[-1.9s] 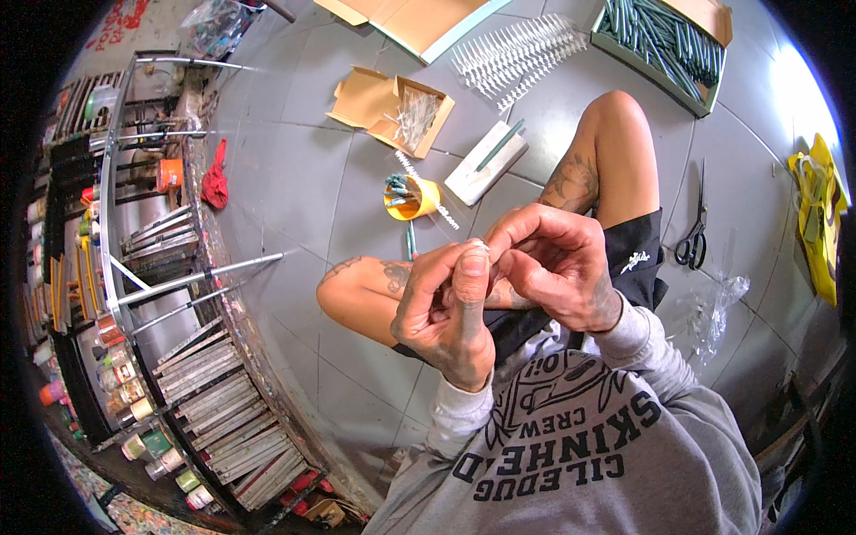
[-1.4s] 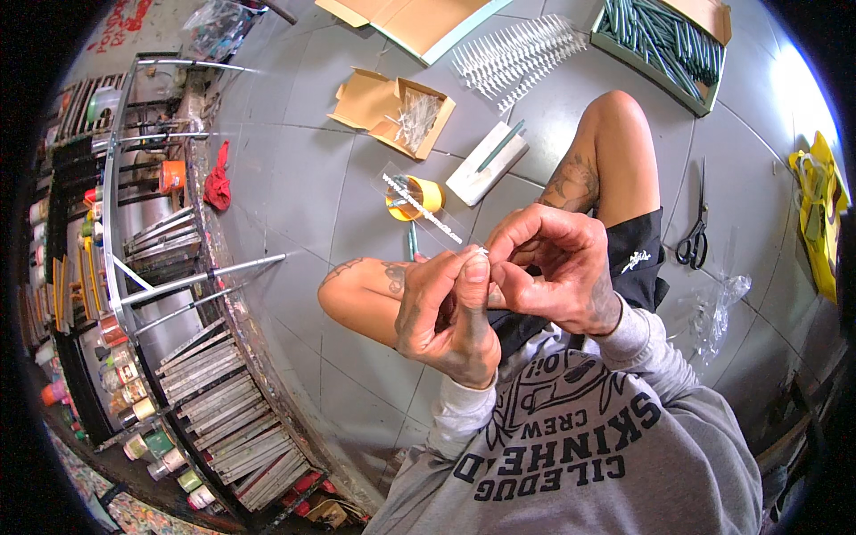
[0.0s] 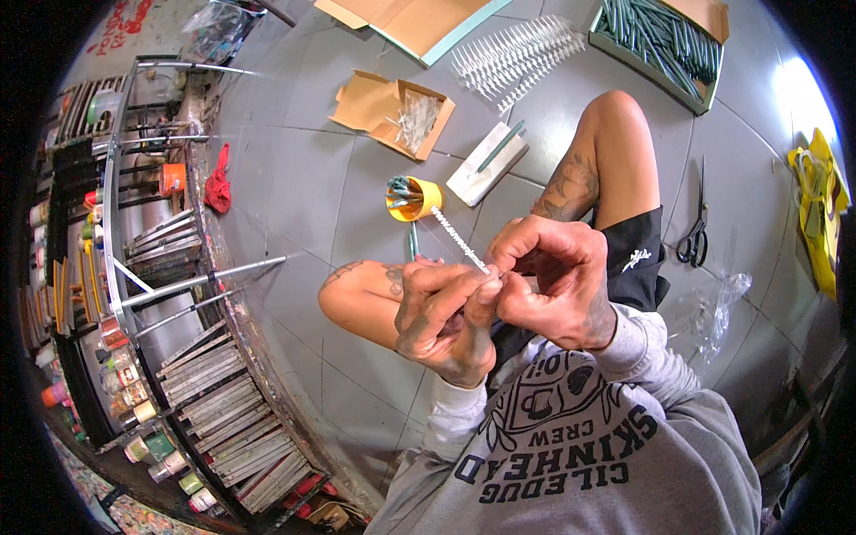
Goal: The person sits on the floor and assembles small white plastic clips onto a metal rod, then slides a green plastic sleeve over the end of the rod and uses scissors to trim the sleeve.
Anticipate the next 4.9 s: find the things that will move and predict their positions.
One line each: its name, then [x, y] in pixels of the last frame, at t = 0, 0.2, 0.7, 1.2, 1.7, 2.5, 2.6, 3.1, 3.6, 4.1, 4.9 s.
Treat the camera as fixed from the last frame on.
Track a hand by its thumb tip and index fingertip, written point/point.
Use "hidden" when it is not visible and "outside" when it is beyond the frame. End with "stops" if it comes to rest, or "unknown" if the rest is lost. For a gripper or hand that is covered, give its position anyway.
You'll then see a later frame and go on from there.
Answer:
clear plastic strip with white lettering: [457, 238] [440, 243] [441, 248] [409, 234] [415, 231] [414, 231] [412, 232] [412, 232] [411, 237] [430, 218] [415, 225]
left hand: [495, 282]/[486, 274] [488, 284]/[479, 276] [486, 287]/[475, 283] [456, 287]/[453, 275] [463, 284]/[458, 273] [463, 282]/[454, 271] [463, 281]/[454, 272] [462, 283]/[453, 272] [462, 284]/[451, 275] [463, 280]/[458, 269] [459, 286]/[453, 271]
right hand: [498, 280]/[503, 272] [500, 286]/[498, 276] [496, 291]/[493, 276] [492, 292]/[480, 278] [491, 284]/[482, 279] [493, 280]/[479, 278] stops

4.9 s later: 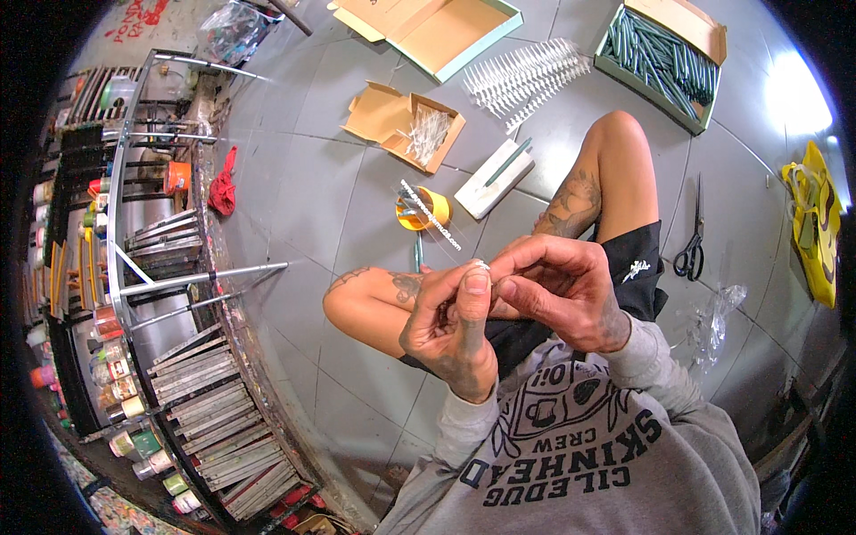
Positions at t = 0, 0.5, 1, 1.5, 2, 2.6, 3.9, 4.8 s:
clear plastic strip with white lettering: [436, 222] [432, 225] [433, 225] [437, 224] [440, 221] [440, 226] [479, 234] [448, 206]
left hand: [476, 282]/[469, 268] [470, 282]/[466, 269] [469, 279]/[464, 268] [466, 280]/[462, 266] [464, 281]/[465, 267] [473, 280]/[465, 268] [505, 294]/[493, 283] [461, 275]/[477, 257]
right hand: [509, 290]/[491, 273] [511, 283]/[494, 275] [506, 280]/[492, 273] [507, 271]/[490, 278] [508, 269]/[487, 280] [507, 289]/[497, 281] [512, 294]/[514, 292] [507, 285]/[492, 275]

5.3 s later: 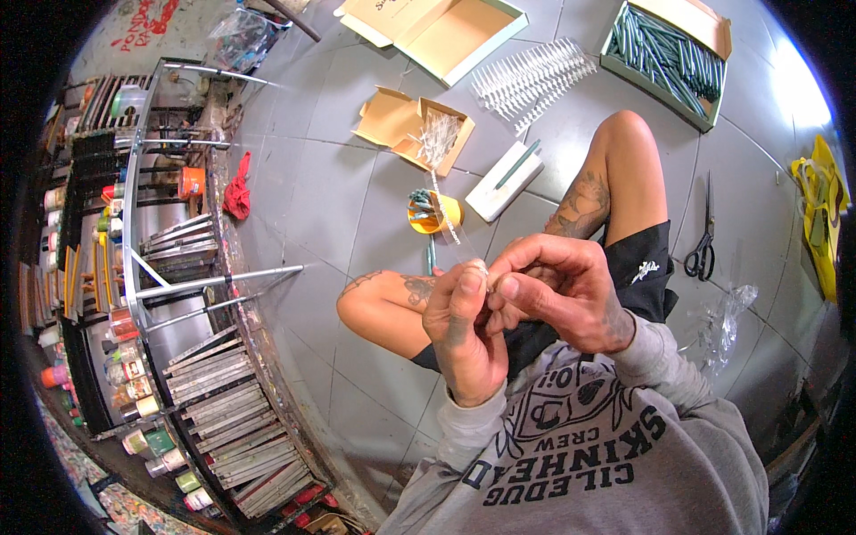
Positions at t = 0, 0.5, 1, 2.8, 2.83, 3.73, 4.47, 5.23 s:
clear plastic strip with white lettering: [445, 214] [445, 225] [484, 240] [463, 233] [466, 234] [472, 231] [530, 247] [512, 258]
left hand: [460, 274]/[477, 262] [478, 284]/[478, 273] [498, 291]/[491, 283] [493, 289]/[485, 280] [496, 290]/[487, 281] [486, 289]/[494, 277] [521, 280]/[530, 274] [534, 289]/[536, 286]
right hand: [509, 287]/[492, 279] [511, 298]/[503, 289] [509, 294]/[512, 290] [510, 296]/[512, 288] [510, 296]/[512, 288] [521, 306]/[518, 295] [743, 277]/[748, 274] [751, 257]/[753, 258]

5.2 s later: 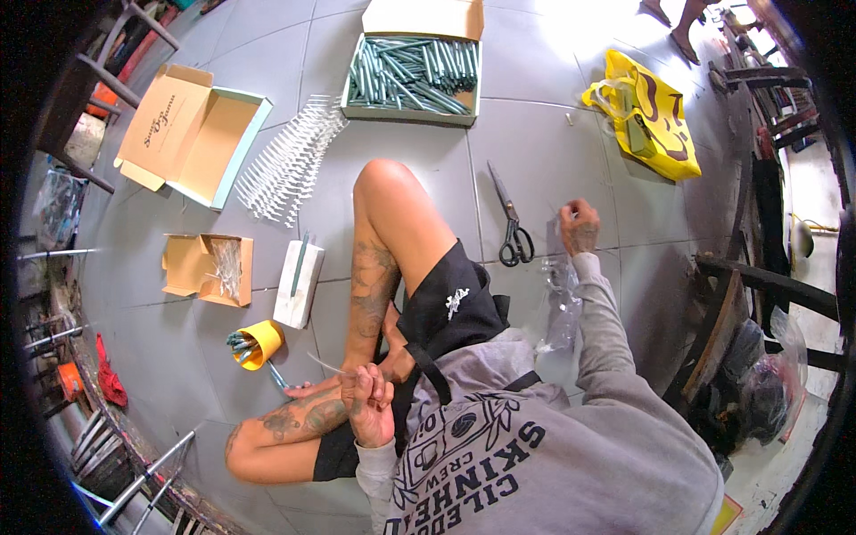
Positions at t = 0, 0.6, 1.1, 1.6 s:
clear plastic strip with white lettering: [325, 364] [268, 377] [240, 417] [235, 435]
left hand: [358, 379]/[360, 373] [300, 384]/[297, 367] [278, 419]/[282, 410] [285, 427]/[278, 414]
right hand: [567, 207]/[570, 205] [400, 303]/[387, 284] [311, 416]/[299, 399] [317, 430]/[298, 414]

